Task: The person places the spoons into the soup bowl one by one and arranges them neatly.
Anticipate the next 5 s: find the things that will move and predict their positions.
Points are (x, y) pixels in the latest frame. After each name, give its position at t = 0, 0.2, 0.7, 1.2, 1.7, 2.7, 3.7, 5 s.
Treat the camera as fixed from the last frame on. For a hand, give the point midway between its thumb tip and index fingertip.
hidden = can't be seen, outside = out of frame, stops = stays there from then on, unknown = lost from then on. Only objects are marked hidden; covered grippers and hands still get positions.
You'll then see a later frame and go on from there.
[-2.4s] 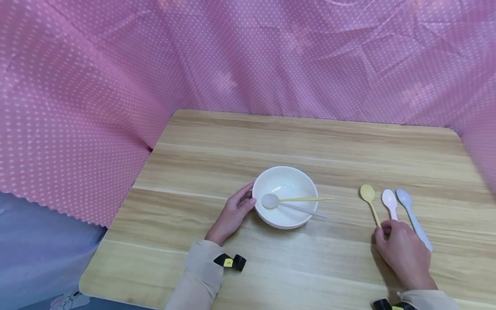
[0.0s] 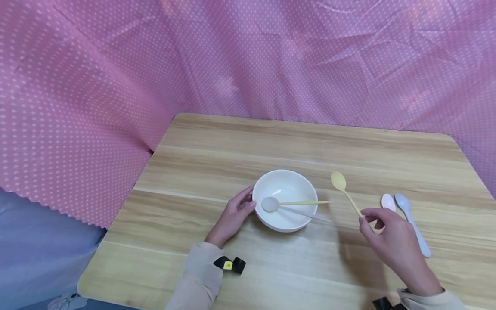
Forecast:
yellow plastic spoon: (351, 200) (344, 199) (337, 199) (317, 201) (304, 202) (291, 206) (288, 206) (294, 205)
right hand: (358, 217) (351, 214) (343, 210) (325, 209) (313, 210) (299, 213) (296, 211) (307, 208)

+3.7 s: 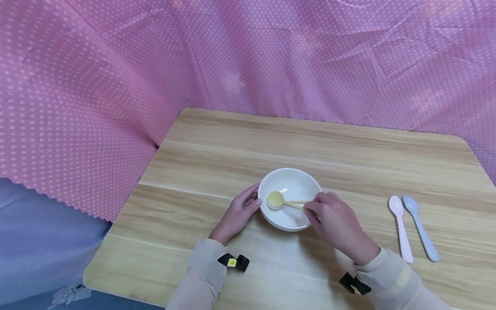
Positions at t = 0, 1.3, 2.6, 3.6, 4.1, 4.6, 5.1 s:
right hand: (303, 211) (314, 209) (339, 220) (350, 225) (357, 227) (370, 227) (380, 232)

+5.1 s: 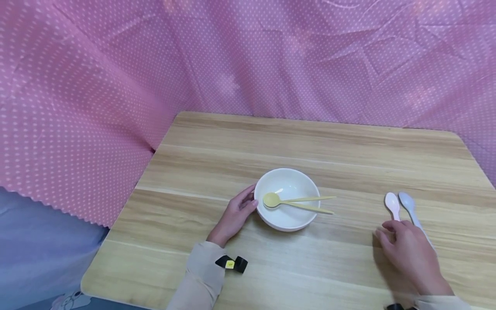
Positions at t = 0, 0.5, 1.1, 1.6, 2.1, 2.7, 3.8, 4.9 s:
pink plastic spoon: (396, 217) (396, 217) (400, 225) (399, 224) (397, 223) (394, 223) (377, 209) (342, 197)
right hand: (375, 229) (386, 234) (395, 240) (397, 240) (397, 239) (392, 240) (381, 229) (352, 216)

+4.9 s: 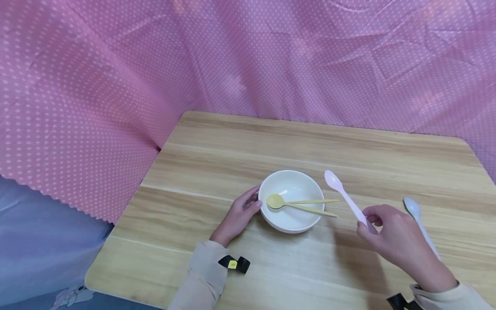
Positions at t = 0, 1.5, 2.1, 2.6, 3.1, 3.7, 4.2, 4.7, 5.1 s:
pink plastic spoon: (350, 201) (314, 210) (298, 210) (291, 210) stops
right hand: (357, 220) (319, 219) (304, 219) (301, 221) (301, 222) (308, 214) (323, 214) (336, 218) (345, 221)

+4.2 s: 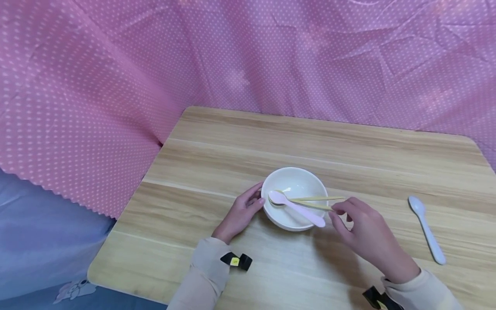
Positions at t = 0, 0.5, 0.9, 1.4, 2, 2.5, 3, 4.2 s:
right hand: (327, 213) (341, 217) (349, 221) (356, 223) (361, 226) (370, 230) (386, 236) (427, 251)

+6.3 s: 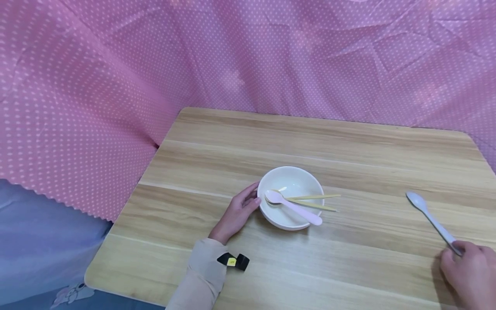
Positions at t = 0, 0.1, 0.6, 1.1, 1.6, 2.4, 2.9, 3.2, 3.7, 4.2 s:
light blue plastic spoon: (434, 222) (435, 222) (436, 221) (436, 221) (438, 220) (437, 214) (435, 212) (428, 211) (412, 205) (395, 199)
right hand: (449, 246) (450, 246) (454, 245) (455, 244) (452, 241) (449, 234) (450, 229) (443, 226) (430, 216) (414, 207)

